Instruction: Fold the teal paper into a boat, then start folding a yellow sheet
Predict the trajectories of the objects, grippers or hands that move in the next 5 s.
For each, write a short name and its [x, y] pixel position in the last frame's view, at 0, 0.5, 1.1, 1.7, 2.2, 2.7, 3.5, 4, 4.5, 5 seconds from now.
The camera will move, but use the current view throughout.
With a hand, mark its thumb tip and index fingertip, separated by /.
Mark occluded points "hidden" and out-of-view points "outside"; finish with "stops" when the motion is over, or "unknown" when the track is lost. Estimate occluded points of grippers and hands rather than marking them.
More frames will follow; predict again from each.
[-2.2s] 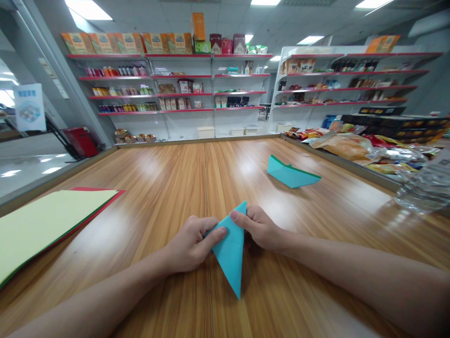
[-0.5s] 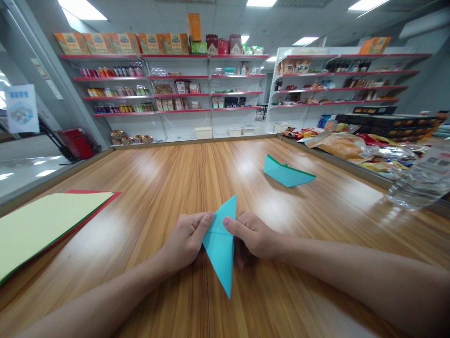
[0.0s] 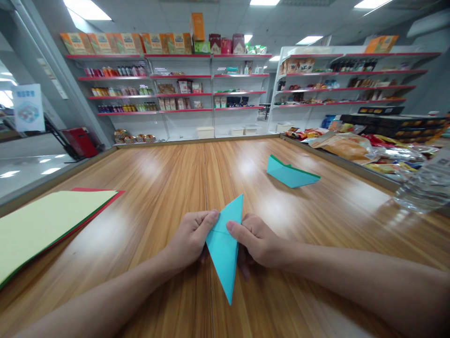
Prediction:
folded teal paper: [224, 244] [222, 242] [223, 230] [218, 225] [216, 220] [211, 209] [205, 231] [215, 257] [216, 281] [217, 271]
left hand: [218, 212]/[212, 238] [217, 211]/[209, 236] [213, 207]/[209, 234] [207, 203]/[204, 229] [202, 201]/[203, 228] [201, 198]/[200, 217] [199, 191]/[192, 218] [210, 202]/[203, 231] [231, 217]/[219, 249] [228, 214]/[229, 252]
right hand: [227, 224]/[239, 266] [226, 226]/[238, 266] [218, 236]/[240, 280] [221, 243]/[231, 292] [218, 238]/[232, 281] [217, 233]/[236, 259] [206, 268]/[234, 295] [209, 245]/[232, 275] [215, 268]/[250, 309] [224, 216]/[240, 256]

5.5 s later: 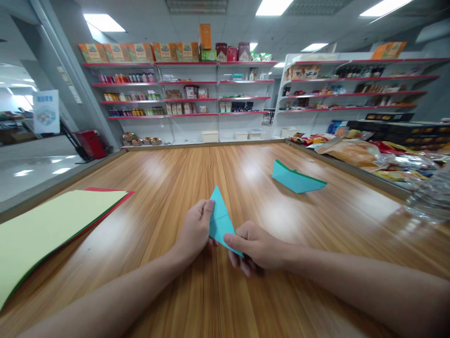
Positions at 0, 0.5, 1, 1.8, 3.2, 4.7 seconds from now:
folded teal paper: [221, 223] [219, 208] [229, 239] [234, 260] [232, 252] [227, 268]
left hand: [216, 201]/[214, 217] [225, 208]/[218, 207] [234, 232]/[232, 236] [240, 240]/[227, 259] [236, 231]/[227, 253] [227, 209]/[216, 237]
right hand: [225, 232]/[238, 265] [226, 227]/[233, 246] [232, 215]/[241, 235] [235, 213]/[242, 234] [236, 211]/[245, 236] [220, 245]/[248, 287]

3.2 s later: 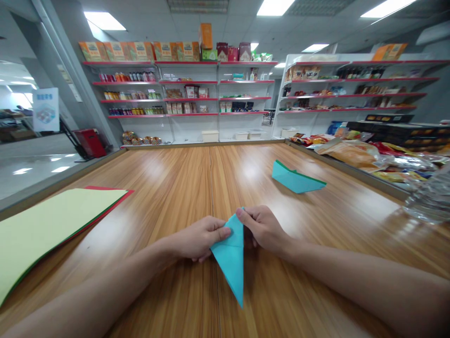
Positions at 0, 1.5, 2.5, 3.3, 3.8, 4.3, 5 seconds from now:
folded teal paper: [231, 251] [226, 266] [221, 259] [218, 260] [218, 257] [216, 241] [232, 240]
left hand: [236, 230]/[226, 251] [227, 208]/[216, 236] [225, 202]/[214, 230] [223, 202]/[212, 230] [223, 201]/[213, 229] [210, 194]/[202, 220] [227, 228]/[227, 240]
right hand: [236, 210]/[245, 235] [220, 243]/[247, 286] [220, 285]/[249, 316] [223, 308]/[227, 323] [236, 310]/[226, 326] [218, 238]/[235, 258] [235, 221]/[247, 252]

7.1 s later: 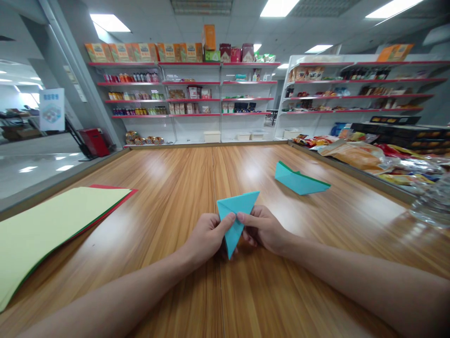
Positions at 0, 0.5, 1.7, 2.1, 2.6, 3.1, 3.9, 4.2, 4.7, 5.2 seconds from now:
folded teal paper: [235, 215] [225, 217] [227, 229] [226, 225] [227, 226] [227, 228] [221, 215] [226, 211] [227, 209] [232, 223]
left hand: [236, 212]/[236, 238] [223, 202]/[215, 225] [223, 207]/[212, 230] [222, 206]/[212, 229] [222, 206]/[212, 229] [223, 209]/[214, 232] [216, 199]/[211, 222] [220, 198]/[218, 219] [219, 197]/[218, 217] [229, 207]/[226, 226]
right hand: [238, 214]/[242, 231] [224, 221]/[234, 252] [236, 258]/[238, 260] [237, 256]/[240, 263] [226, 257]/[238, 260] [225, 272]/[240, 271] [224, 247]/[241, 258] [229, 224]/[239, 257] [224, 247]/[239, 267] [234, 228]/[244, 256]

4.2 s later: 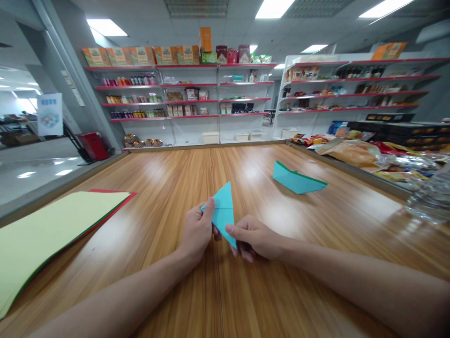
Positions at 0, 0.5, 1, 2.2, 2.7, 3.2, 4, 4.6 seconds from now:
folded teal paper: [224, 212] [224, 210] [230, 224] [226, 281] [222, 271] [228, 262] [219, 238] [220, 210]
left hand: [217, 199]/[215, 220] [216, 199]/[216, 218] [226, 208]/[224, 227] [240, 221]/[224, 249] [237, 215]/[237, 252] [231, 206]/[220, 233] [213, 193]/[204, 221] [229, 208]/[222, 209]
right hand: [226, 224]/[236, 257] [222, 247]/[236, 267] [231, 229]/[242, 255] [232, 251]/[250, 303] [239, 213]/[243, 255] [225, 234]/[247, 276] [217, 264]/[242, 305] [228, 247]/[237, 263]

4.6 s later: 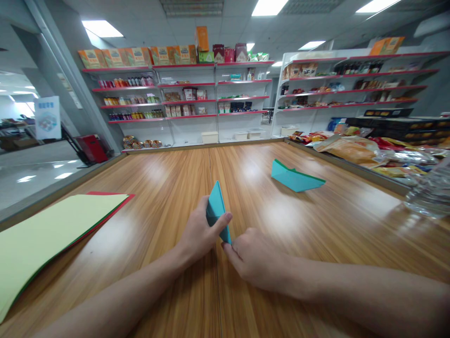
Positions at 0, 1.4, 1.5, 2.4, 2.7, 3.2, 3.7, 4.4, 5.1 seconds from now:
folded teal paper: [217, 210] [224, 235] [224, 236] [225, 224] [224, 225] [225, 230] [225, 227] [226, 227] [223, 242]
left hand: [225, 208]/[219, 209] [229, 220]/[235, 203] [228, 220]/[235, 202] [222, 215]/[223, 194] [220, 216]/[226, 198] [220, 223]/[233, 205] [220, 222]/[230, 201] [223, 240]/[245, 233] [227, 234]/[232, 205]
right hand: [226, 247]/[235, 263] [225, 232]/[215, 212] [225, 232]/[215, 207] [229, 218]/[222, 210] [231, 219]/[225, 206] [238, 225]/[223, 202] [235, 219]/[224, 198] [240, 245]/[212, 225] [223, 272]/[217, 222]

